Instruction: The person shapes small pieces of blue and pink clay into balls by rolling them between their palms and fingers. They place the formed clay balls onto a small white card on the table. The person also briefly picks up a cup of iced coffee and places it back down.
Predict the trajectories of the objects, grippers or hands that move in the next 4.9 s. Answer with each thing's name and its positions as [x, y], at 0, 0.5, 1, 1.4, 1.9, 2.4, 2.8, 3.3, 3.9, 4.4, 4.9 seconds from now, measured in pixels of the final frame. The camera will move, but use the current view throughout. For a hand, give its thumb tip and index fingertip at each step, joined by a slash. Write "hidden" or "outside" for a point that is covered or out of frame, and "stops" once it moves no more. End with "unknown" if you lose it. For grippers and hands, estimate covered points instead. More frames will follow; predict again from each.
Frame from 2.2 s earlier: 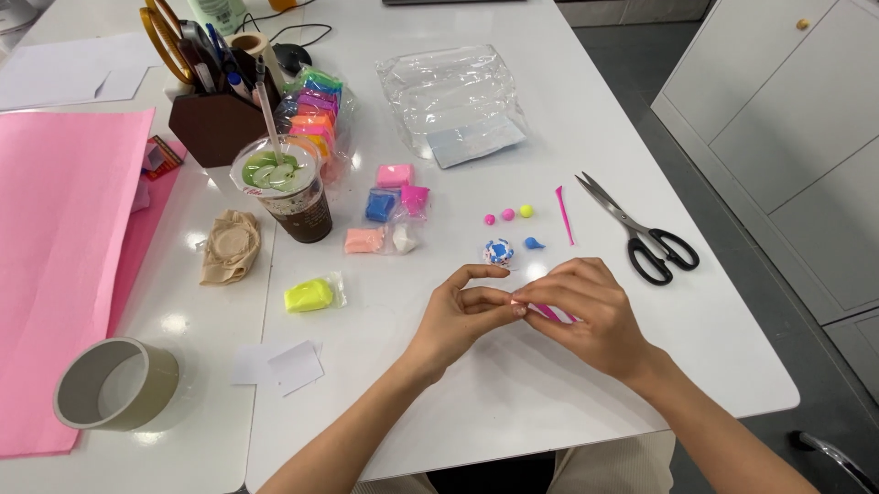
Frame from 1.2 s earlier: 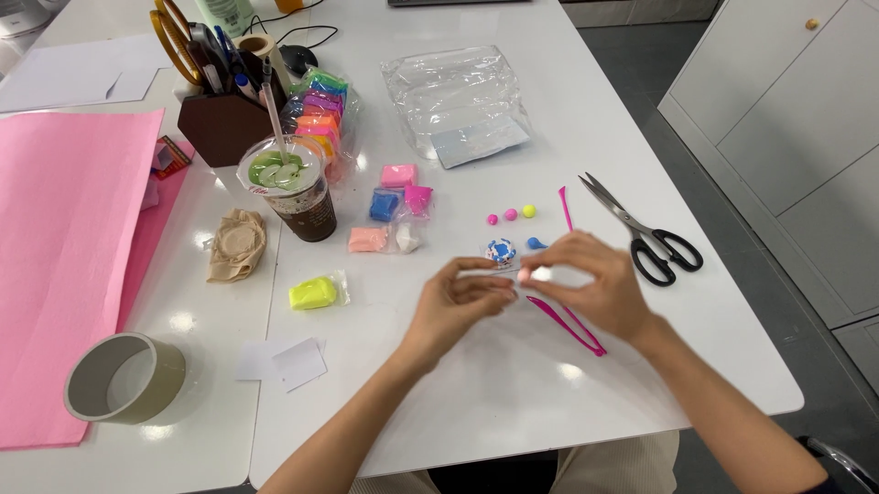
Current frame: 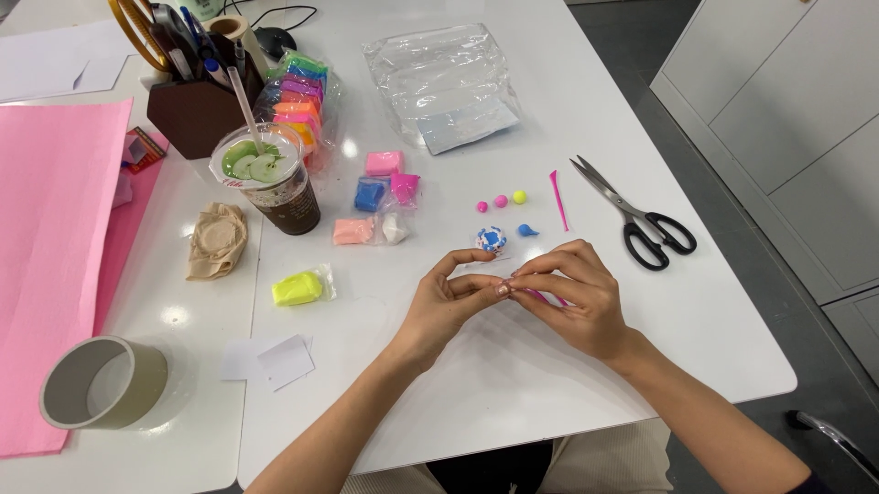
small peach clay ball: [507, 284] [515, 272] [508, 286] [583, 219] [559, 233] [554, 233] [528, 270] [499, 303] [495, 293] [491, 285] hidden
small peach clay piece: hidden [504, 279] [501, 286] [457, 243] [463, 221] [467, 204] stops
left hand: [510, 290]/[495, 256] [502, 281]/[490, 255] [501, 287]/[494, 262] [456, 242]/[452, 226] [459, 207]/[467, 184] [446, 202]/[459, 169] [503, 261]/[500, 235] [461, 234]/[521, 203] [491, 201]/[550, 180] [454, 212]/[527, 186] [448, 220]/[523, 193]
right hand: [511, 288]/[510, 283] [522, 271]/[516, 267] [512, 288]/[511, 278] [591, 217]/[578, 221] [556, 238]/[556, 220] [555, 234]/[549, 228] [532, 269]/[523, 252] [508, 333]/[496, 306] [495, 311]/[489, 255] [517, 350]/[498, 268] [503, 345]/[490, 288]

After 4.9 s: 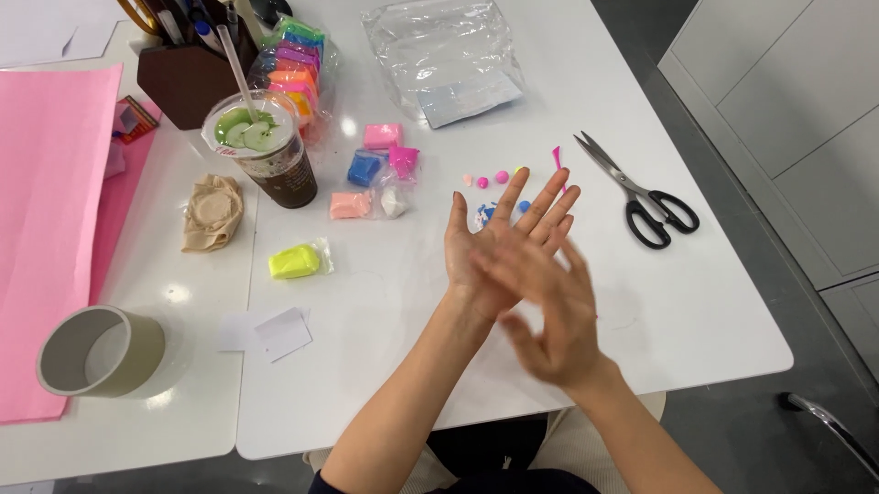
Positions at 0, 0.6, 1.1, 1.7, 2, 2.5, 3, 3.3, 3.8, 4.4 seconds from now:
small peach clay ball: hidden hidden [488, 275] [532, 289] [540, 224] [479, 205] [482, 300] [488, 302] [499, 304] [511, 307]
left hand: [449, 194]/[527, 167] [438, 192]/[517, 161] [438, 193]/[516, 163] [501, 215]/[568, 215] [516, 322]/[540, 329] [473, 352]/[499, 354] [432, 226]/[477, 198] [447, 208]/[488, 182] [439, 218]/[493, 179] [453, 238]/[505, 204]
right hand: [503, 319]/[490, 261] [509, 316]/[486, 266] [518, 289]/[523, 251] [530, 297]/[570, 248] [540, 223]/[550, 208] [484, 212]/[485, 164] [489, 302]/[493, 286] [504, 320]/[511, 263] [520, 325]/[490, 266] [522, 325]/[506, 292]

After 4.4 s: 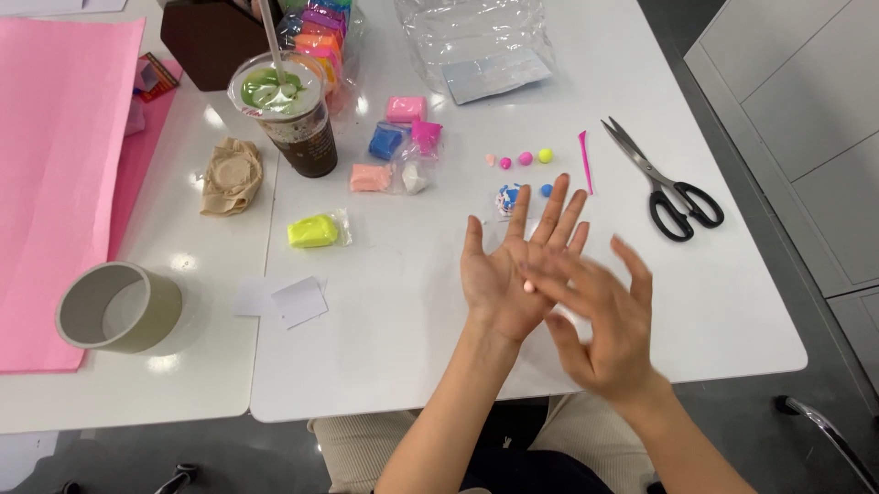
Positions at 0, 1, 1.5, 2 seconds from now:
small peach clay ball: [529, 287] [544, 301] [545, 296] [546, 291]
left hand: [472, 216]/[528, 183] [510, 217]/[574, 197] [508, 211]/[569, 188] [497, 202]/[560, 175]
right hand: [542, 303]/[527, 270] [582, 337]/[553, 286] [541, 364]/[537, 286] [560, 358]/[553, 277]

